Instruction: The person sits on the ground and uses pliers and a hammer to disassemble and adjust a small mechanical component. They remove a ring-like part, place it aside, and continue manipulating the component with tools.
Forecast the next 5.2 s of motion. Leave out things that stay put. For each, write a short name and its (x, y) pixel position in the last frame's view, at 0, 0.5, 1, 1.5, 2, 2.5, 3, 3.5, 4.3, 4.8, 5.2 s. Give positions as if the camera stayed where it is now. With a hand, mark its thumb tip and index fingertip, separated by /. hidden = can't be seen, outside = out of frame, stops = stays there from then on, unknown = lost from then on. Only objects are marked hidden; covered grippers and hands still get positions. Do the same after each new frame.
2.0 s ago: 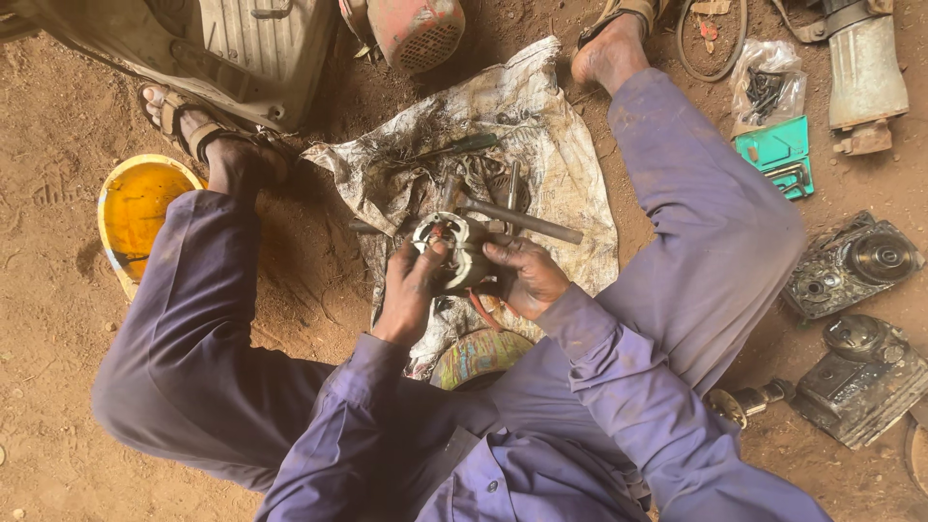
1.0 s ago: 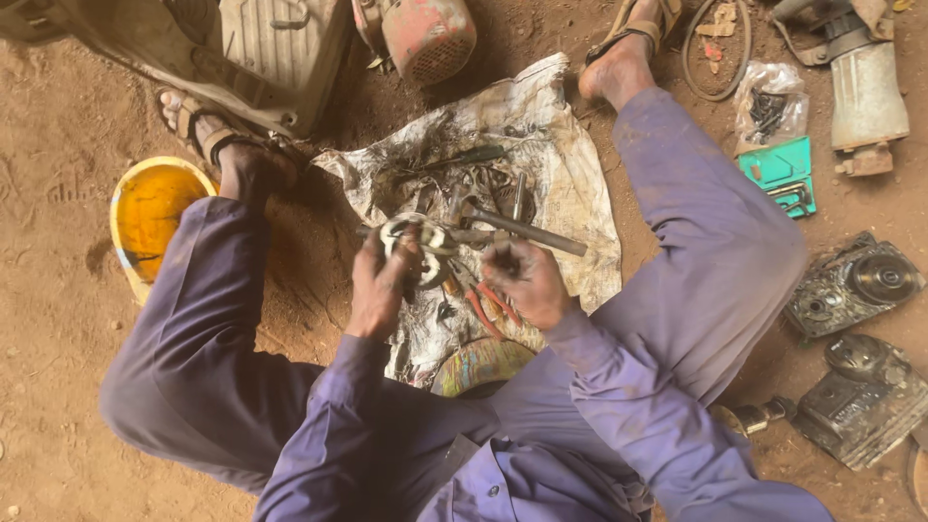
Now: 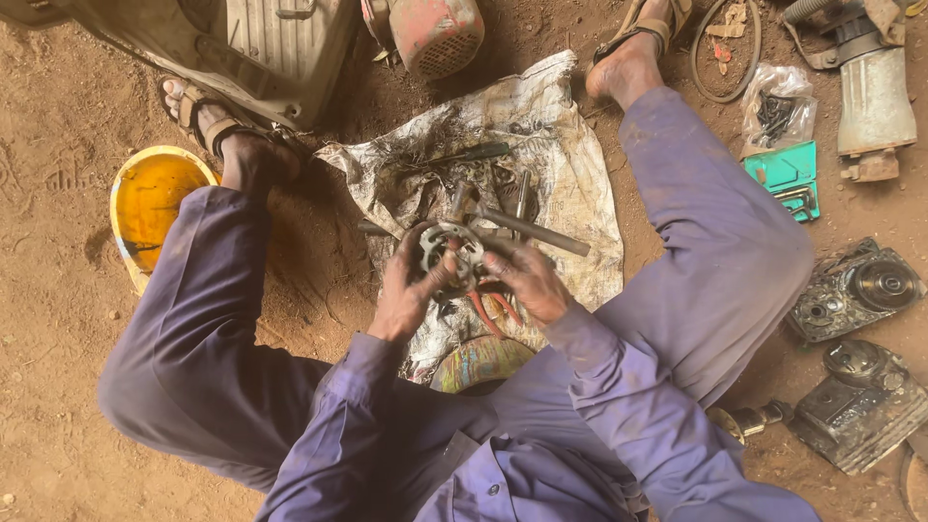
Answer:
metal stator core ring: (450, 257) (467, 262) (468, 269) (471, 270) (474, 274) (467, 267) (466, 258) (435, 253) (667, 289) (731, 430) (745, 384)
copper wire coil with red lead: hidden (476, 267) (471, 273) (471, 275) (472, 278) (433, 270) (426, 277) hidden hidden hidden hidden
left hand: (458, 263)/(436, 224) (477, 296)/(450, 238) (465, 282)/(442, 260) (464, 289)/(455, 239) (444, 277)/(450, 249) (462, 287)/(445, 249) (452, 289)/(440, 256) (428, 265)/(403, 231) (807, 127)/(842, 63) (829, 130)/(864, 78) (842, 129)/(877, 79)
right hand: (488, 259)/(473, 243) (471, 283)/(479, 246) (473, 275)/(479, 260) (465, 281)/(479, 252) (491, 253)/(479, 245) (488, 258)/(470, 232) (462, 272)/(460, 235) (431, 276)/(445, 244) (677, 306)/(704, 275) (747, 447)/(734, 448) (771, 393)/(756, 394)

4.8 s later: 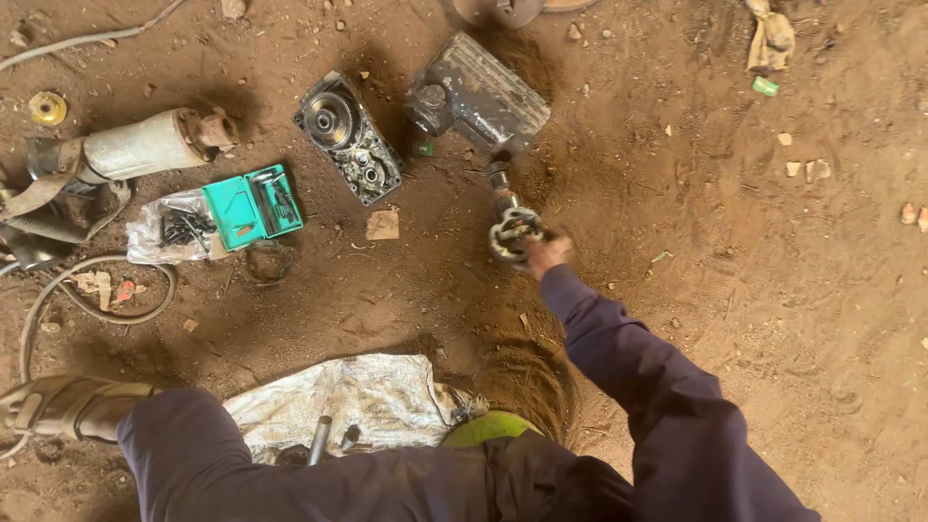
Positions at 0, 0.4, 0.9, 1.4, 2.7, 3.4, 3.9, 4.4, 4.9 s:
metal stator core ring: (515, 235) (467, 217) (433, 195) stops
copper wire coil: outside outside outside outside outside outside outside outside (369, 506)
left hand: (100, 368)/(42, 351) (92, 368)/(37, 346) (104, 419)/(60, 393) outside outside outside outside outside outside
right hand: (522, 236)/(533, 232) (466, 206)/(473, 211) (445, 248)/(451, 245) (211, 469)/(200, 467) outside outside outside outside (331, 516)/(331, 496)

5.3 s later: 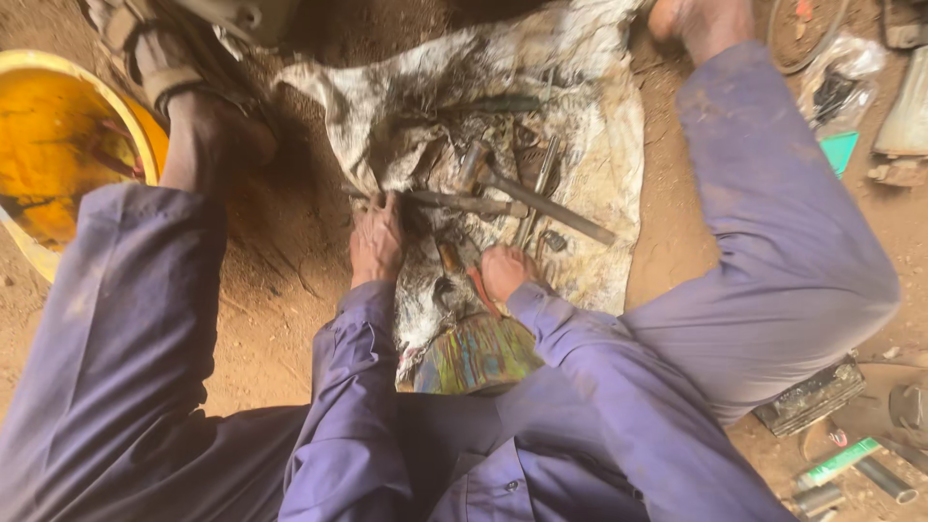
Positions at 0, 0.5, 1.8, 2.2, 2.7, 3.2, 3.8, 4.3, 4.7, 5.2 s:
green-handled screwdriver: (497, 104) (497, 104) (481, 265) (476, 264) (476, 263) (478, 263) (478, 262) (472, 258) (462, 247) (477, 233)
left hand: (329, 168)/(335, 156) (305, 153)/(304, 139) (297, 148)/(285, 130) (312, 156)/(299, 137) (395, 241)/(394, 215) (400, 238)/(395, 214) (400, 238)/(395, 214) (403, 236)/(396, 217) (403, 233)/(392, 209) (414, 227)/(412, 216)
right hand: (487, 259)/(492, 259) (509, 143)/(522, 119) (492, 275)/(484, 259) (487, 278)/(476, 257) (486, 282)/(477, 265) (488, 276)/(480, 257) (488, 276)/(481, 257) (493, 282)/(476, 256) (475, 259)/(465, 244) (479, 235)/(476, 209)

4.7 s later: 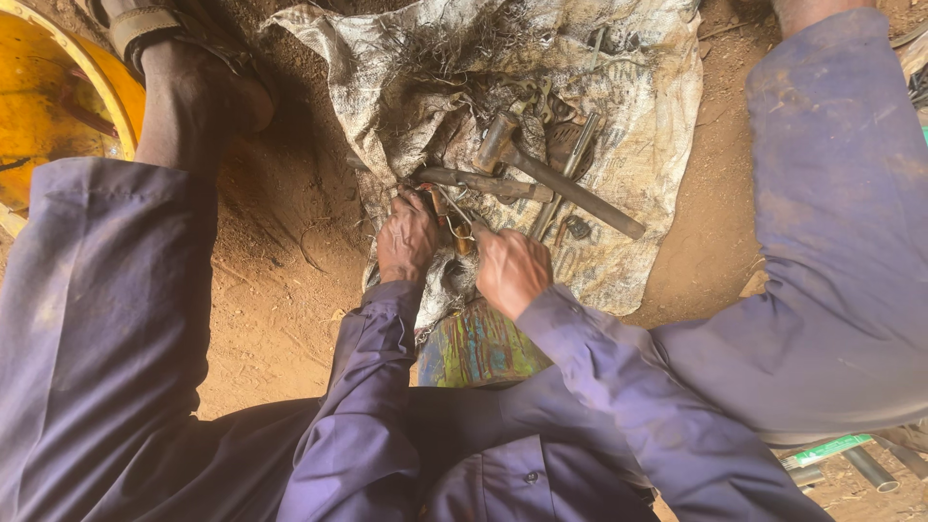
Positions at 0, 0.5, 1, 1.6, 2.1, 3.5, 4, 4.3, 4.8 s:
copper wire coil: (451, 223) (452, 226) (512, 310) (520, 370) (524, 365) (519, 350) (518, 329) (507, 337) (503, 311)
copper wire coil with red lead: (438, 209) (441, 216) (492, 306) (504, 373) (500, 367) (501, 347) (498, 319) (488, 324) (486, 327)
green-handled screwdriver: (476, 232) (494, 217) (514, 247) (554, 305) stops
left hand: (412, 206)/(402, 178) (425, 203)/(424, 189) (480, 289)/(494, 268) (490, 358)/(504, 337) (476, 348)/(495, 324) (511, 346)/(496, 275) (499, 324)/(484, 291) (493, 319)/(495, 315) (491, 342)/(480, 329)
right hand: (489, 244)/(479, 225) (495, 217)/(494, 188) (545, 311)/(515, 312) (543, 351)/(550, 346) (559, 386)/(543, 364) (529, 350)/(524, 339) (510, 367)/(509, 324) (509, 354)/(507, 320) (520, 311)/(506, 298)

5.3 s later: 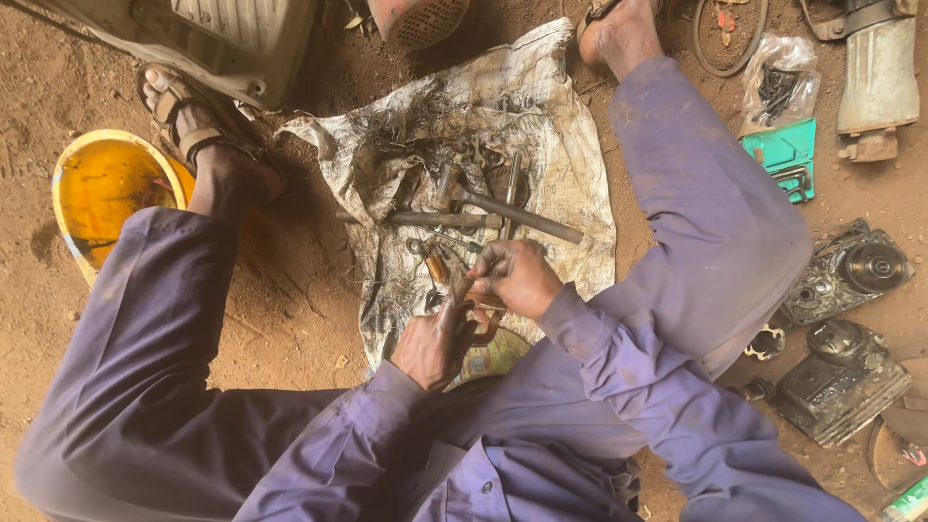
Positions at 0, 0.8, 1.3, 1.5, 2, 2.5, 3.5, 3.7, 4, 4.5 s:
copper wire coil: (476, 312) (464, 267) (477, 253) (487, 244) (502, 211) (498, 222) hidden hidden hidden (480, 294)
copper wire coil with red lead: (467, 325) (447, 272) (459, 272) (476, 281) (451, 256) (437, 269) (394, 259) (394, 260) (420, 258) (418, 267)
left hand: (470, 327)/(468, 281) (453, 269)/(452, 273) (472, 276)/(468, 265) (486, 290)/(474, 274) (441, 269)/(446, 263) (407, 278)/(414, 274) (378, 247)/(397, 250) (382, 250)/(389, 246) (410, 255)/(412, 236) (417, 255)/(418, 236)
right hand: (481, 283)/(482, 280) (480, 275)/(460, 244) (478, 247)/(466, 242) (495, 238)/(479, 239) (508, 220)/(499, 213) (503, 225)/(494, 215) (461, 265)/(472, 279) (458, 273)/(470, 281) (464, 276)/(467, 276) (496, 296)/(473, 264)

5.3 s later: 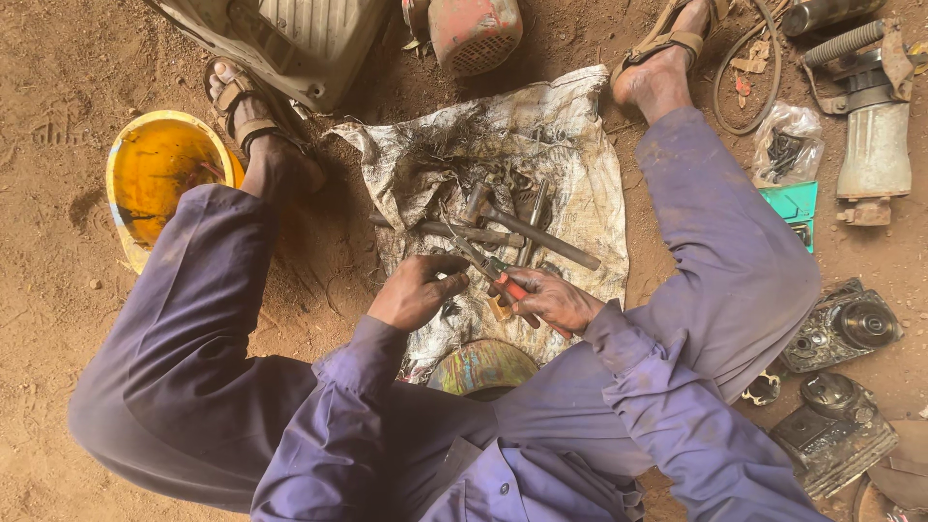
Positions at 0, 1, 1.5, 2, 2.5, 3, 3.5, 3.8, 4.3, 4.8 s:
copper wire coil with red lead: (447, 278) (447, 276) (451, 256) (454, 253) (471, 257) (482, 274) (469, 263) (460, 288) (464, 289) (478, 274)
left hand: (462, 281)/(462, 264) (457, 279)/(457, 268) (420, 231)/(443, 229) (417, 230)/(442, 229) (459, 248)/(475, 235) (485, 286)/(479, 274) (470, 270)/(459, 276) (462, 255)/(448, 258) (457, 251)/(445, 258) (472, 278)/(466, 268)
right hand: (514, 310)/(492, 290) (492, 288)/(488, 291) (501, 290)/(499, 287) (483, 275)/(490, 277) (477, 281)/(474, 265) (491, 260)/(481, 269) (492, 274)/(489, 276) (492, 301)/(474, 294) (474, 294)/(464, 278) (482, 276)/(474, 264)

